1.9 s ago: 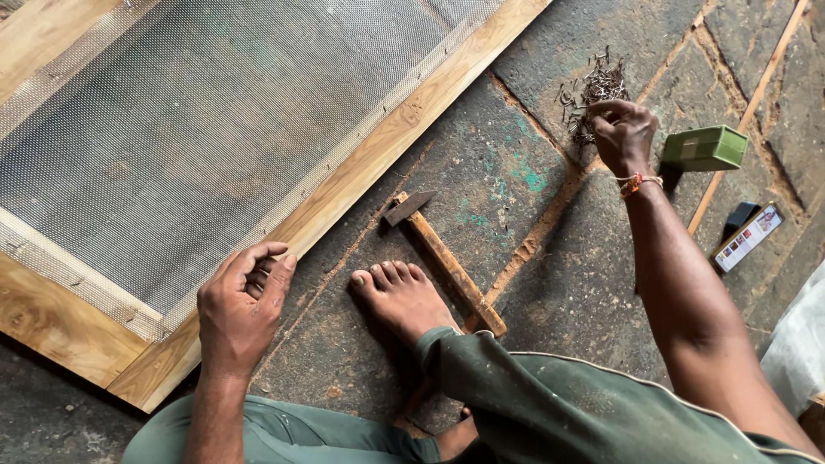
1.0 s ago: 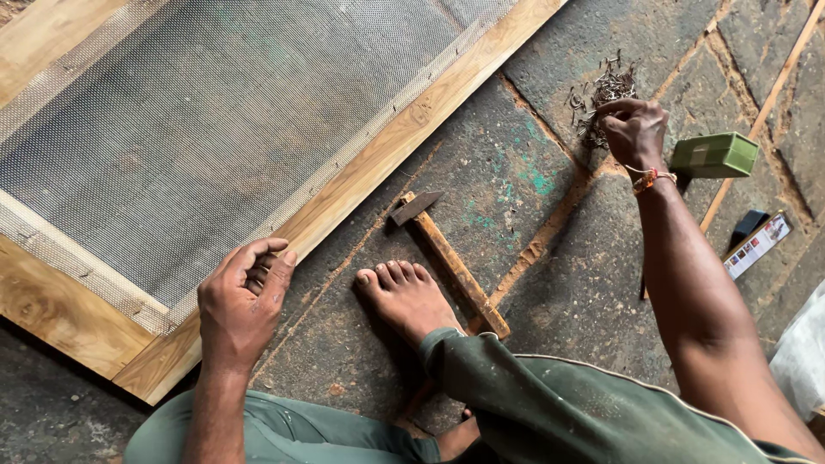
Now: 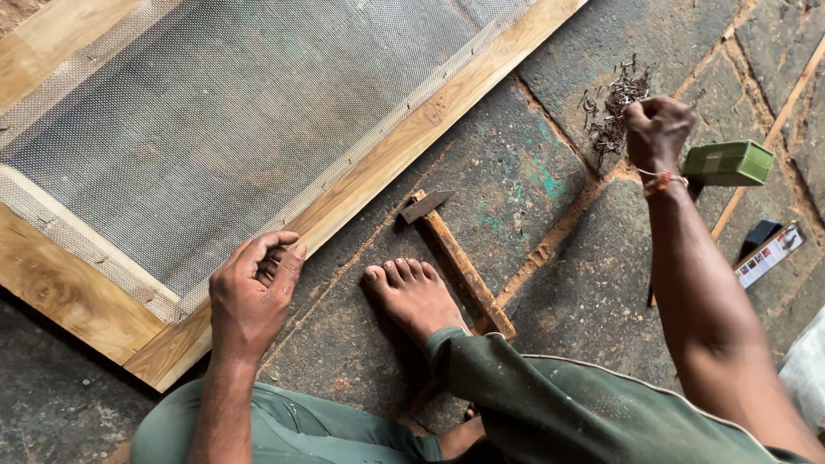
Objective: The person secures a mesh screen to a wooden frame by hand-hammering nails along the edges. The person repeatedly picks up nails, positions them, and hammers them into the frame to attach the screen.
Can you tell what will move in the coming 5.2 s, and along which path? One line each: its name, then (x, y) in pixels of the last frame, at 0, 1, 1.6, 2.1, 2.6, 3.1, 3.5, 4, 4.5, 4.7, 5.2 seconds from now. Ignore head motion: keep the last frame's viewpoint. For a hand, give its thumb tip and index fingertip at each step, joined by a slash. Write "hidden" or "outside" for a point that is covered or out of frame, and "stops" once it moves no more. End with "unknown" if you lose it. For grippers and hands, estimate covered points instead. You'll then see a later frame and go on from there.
small metal nail: (634, 103) (353, 257) (221, 261) (198, 268) (198, 266) hidden hidden hidden hidden hidden (217, 268)
left hand: (299, 251)/(291, 239) (262, 243)/(270, 236) (192, 262)/(193, 265) (189, 265)/(188, 269) (191, 264)/(187, 270) (196, 269)/(195, 276) (192, 271)/(192, 276) (190, 269)/(193, 279) (206, 269)/(189, 260) (208, 270)/(198, 270) (210, 273)/(208, 272)
right hand: (638, 99)/(629, 108) (365, 264)/(361, 256) (244, 259)/(232, 258) (238, 271)/(224, 263) (233, 267)/(223, 264) (234, 269)/(227, 266) (231, 267)/(228, 263) (232, 269)/(228, 266) (234, 267)/(237, 262) (240, 270)/(235, 267) (249, 268)/(232, 268)

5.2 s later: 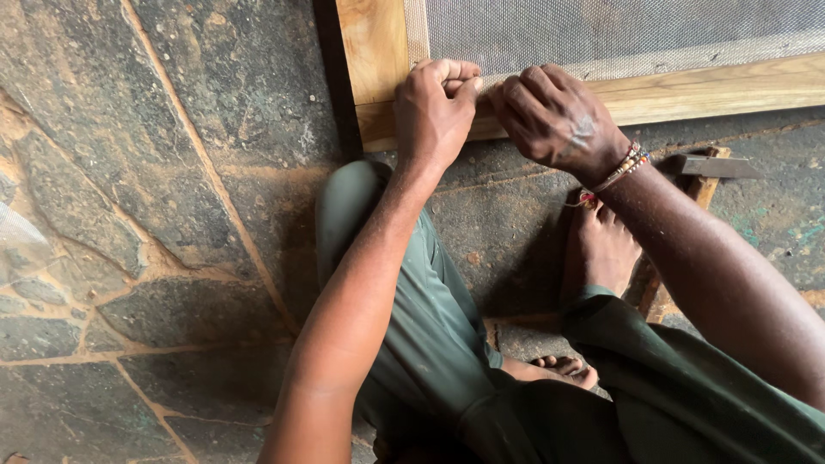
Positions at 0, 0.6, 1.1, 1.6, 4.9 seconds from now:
wooden-handled hammer: (673, 240) (681, 232) (651, 157) (561, 137) (545, 119)
small metal nail: (482, 80) (481, 84) (481, 87) (481, 86) (461, 85)
left hand: (473, 80)/(472, 78) (478, 87)/(475, 82) (478, 88)/(475, 86) (478, 88)/(472, 91) outside
right hand: (505, 102)/(497, 90) (668, 231)/(708, 232) (638, 192)/(674, 152) (563, 162)/(566, 124) (575, 141)/(573, 107)

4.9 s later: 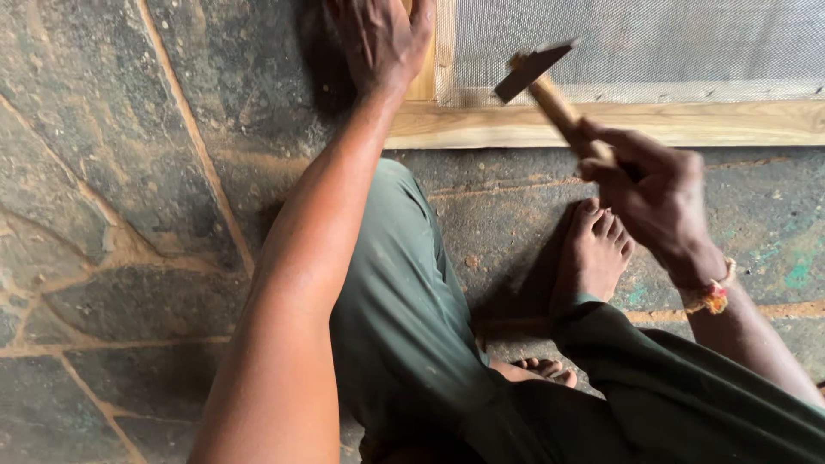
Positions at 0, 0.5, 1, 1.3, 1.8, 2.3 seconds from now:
wooden-handled hammer: (580, 138) (577, 146) (573, 154) (573, 154) (678, 266) (668, 278)
left hand: outside outside outside outside outside (406, 21)/(324, 15)
right hand: (594, 160)/(595, 128) (587, 169)/(576, 142) (581, 178)/(570, 142) (588, 181)/(574, 144) (652, 279)/(685, 267) (644, 275)/(684, 275)

